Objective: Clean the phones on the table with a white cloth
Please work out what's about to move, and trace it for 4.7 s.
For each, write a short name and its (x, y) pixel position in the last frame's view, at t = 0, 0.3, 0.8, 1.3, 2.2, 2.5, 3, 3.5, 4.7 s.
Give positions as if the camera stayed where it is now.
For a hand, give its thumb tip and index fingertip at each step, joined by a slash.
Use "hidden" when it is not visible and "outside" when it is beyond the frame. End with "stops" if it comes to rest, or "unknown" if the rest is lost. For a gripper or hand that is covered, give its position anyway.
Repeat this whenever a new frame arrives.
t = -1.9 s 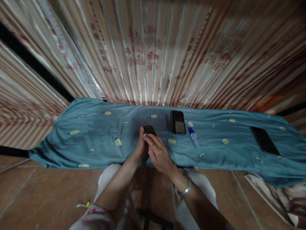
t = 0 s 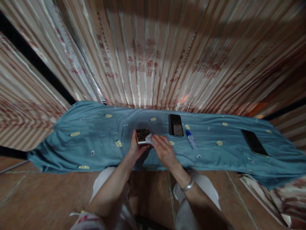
folded phone with checkered case: (142, 137) (145, 138) (151, 142) (155, 151) (149, 146) (145, 143) (142, 141) (141, 140) (145, 134)
small white cloth: (149, 139) (154, 140) (156, 138) (156, 141) (154, 138) (151, 137) (149, 140) (149, 144) (154, 136)
left hand: (136, 130)/(147, 130) (138, 130)/(148, 131) (143, 133)/(154, 133) (152, 139)/(157, 140) (141, 134)/(151, 137) (136, 134)/(147, 136) (134, 132)/(144, 133) (134, 131)/(142, 134) (146, 137)/(138, 130)
right hand: (154, 145)/(149, 136) (155, 144)/(152, 136) (159, 141)/(155, 134) (157, 140)/(152, 137) (156, 139)/(150, 139) (153, 141)/(147, 139) (151, 143)/(146, 139) (144, 151)/(143, 141) (152, 142)/(150, 138)

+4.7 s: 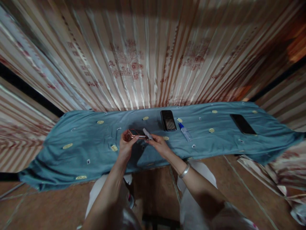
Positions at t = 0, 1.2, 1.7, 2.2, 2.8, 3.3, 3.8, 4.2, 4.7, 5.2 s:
folded phone with checkered case: (137, 134) (141, 138) (139, 140) (139, 139) (132, 135) (139, 137) (139, 136) (135, 134) (138, 134) (134, 134)
small white cloth: (147, 134) (150, 130) (147, 130) (142, 129) (139, 138) (144, 132) (145, 132) (142, 134) (145, 134) (142, 135)
left hand: (138, 136)/(130, 131) (136, 134)/(135, 134) (134, 135)/(139, 134) (132, 136)/(136, 133) (126, 134)/(130, 131) (133, 135)/(137, 132) (133, 133)/(138, 132) (130, 133)/(134, 130) (134, 130)/(137, 128) (134, 129)/(128, 128)
right hand: (146, 140)/(143, 137) (148, 136)/(146, 131) (147, 135)/(144, 131) (145, 135)/(142, 127) (142, 144)/(138, 134) (146, 137)/(143, 129) (148, 136)/(143, 129) (144, 140)/(141, 131) (145, 136)/(142, 133) unknown

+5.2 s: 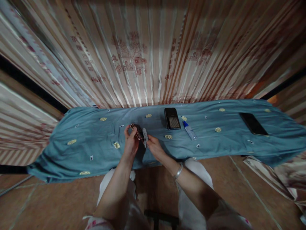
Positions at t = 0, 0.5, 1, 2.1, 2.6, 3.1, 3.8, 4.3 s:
folded phone with checkered case: (137, 132) (136, 132) (137, 134) (143, 133) (151, 138) (142, 135) (151, 140) (152, 137)
small white cloth: (145, 133) (141, 134) (140, 135) (149, 130) (152, 129) (148, 132) (151, 131) (151, 129)
left hand: (136, 127)/(130, 126) (133, 126)/(136, 128) (137, 128)/(137, 128) (152, 137)/(140, 124) (158, 144)/(145, 125) (151, 138)/(138, 124) (157, 146)/(145, 128) (158, 143)/(144, 126)

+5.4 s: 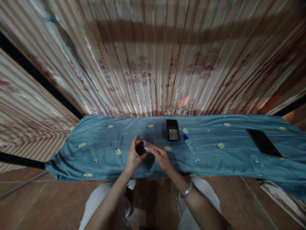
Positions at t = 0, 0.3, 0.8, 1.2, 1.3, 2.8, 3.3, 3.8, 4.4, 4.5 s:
folded phone with checkered case: (140, 148) (147, 149) (154, 151) (162, 155) (162, 153) (159, 151) (156, 152) (146, 153) (153, 152) (154, 153)
small white cloth: (147, 147) (151, 148) (160, 151) (165, 148) (166, 147) hidden (158, 149) (155, 153) stops
left hand: (148, 153)/(138, 136) (154, 154)/(145, 136) (160, 158)/(152, 137) (167, 164)/(160, 139) (168, 162)/(160, 137) (159, 145)/(159, 140) (155, 145)/(156, 140) (143, 141)/(151, 143) (150, 140)/(156, 142) (152, 141)/(157, 142)
right hand: (151, 148)/(146, 146) (152, 147)/(149, 142) (159, 145)/(154, 139) (163, 142)/(159, 139) (164, 142)/(160, 139) unknown

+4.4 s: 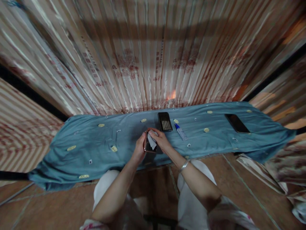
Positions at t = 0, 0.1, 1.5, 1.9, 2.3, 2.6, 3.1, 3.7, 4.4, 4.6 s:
folded phone with checkered case: (150, 143) (150, 144) (147, 138) (142, 136) (144, 137) (142, 135) (141, 135) (146, 137) (144, 136) (143, 136)
small white cloth: (152, 141) (152, 141) (152, 139) (149, 141) (148, 142) (146, 143) (149, 143) (154, 138) (152, 141) (151, 142)
left hand: (146, 132)/(151, 133) (147, 133)/(151, 133) (139, 130)/(143, 127) (136, 129)/(142, 128) (139, 131)/(145, 130) (137, 130)/(142, 129) (133, 130)/(140, 128) (138, 131)/(147, 130) (138, 131)/(142, 131) (138, 131)/(142, 131)
right hand: (148, 132)/(147, 131) (149, 133)/(148, 130) (150, 130)/(148, 134) (145, 137)/(145, 129) (143, 139)/(149, 126) (141, 142)/(148, 127) (146, 140)/(146, 128) (154, 128)/(148, 128) (152, 131)/(148, 129) (152, 132)/(148, 129)

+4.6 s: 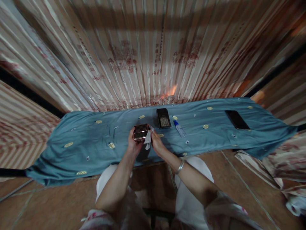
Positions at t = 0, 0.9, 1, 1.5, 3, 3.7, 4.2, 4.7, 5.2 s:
folded phone with checkered case: (141, 133) (143, 134) (142, 134) (140, 134) (135, 133) (138, 137) (140, 140) (137, 141) (132, 137)
small white cloth: (148, 139) (152, 134) (150, 136) (147, 139) (137, 134) (138, 127) (137, 123) (129, 131) (147, 140)
right hand: (149, 129)/(146, 126) (151, 126)/(145, 127) (149, 127)/(144, 128) (148, 132)/(147, 124) (137, 139)/(135, 128) (136, 128)/(138, 120) (136, 114)/(136, 117) (130, 129)/(131, 135) (145, 134)/(148, 140)

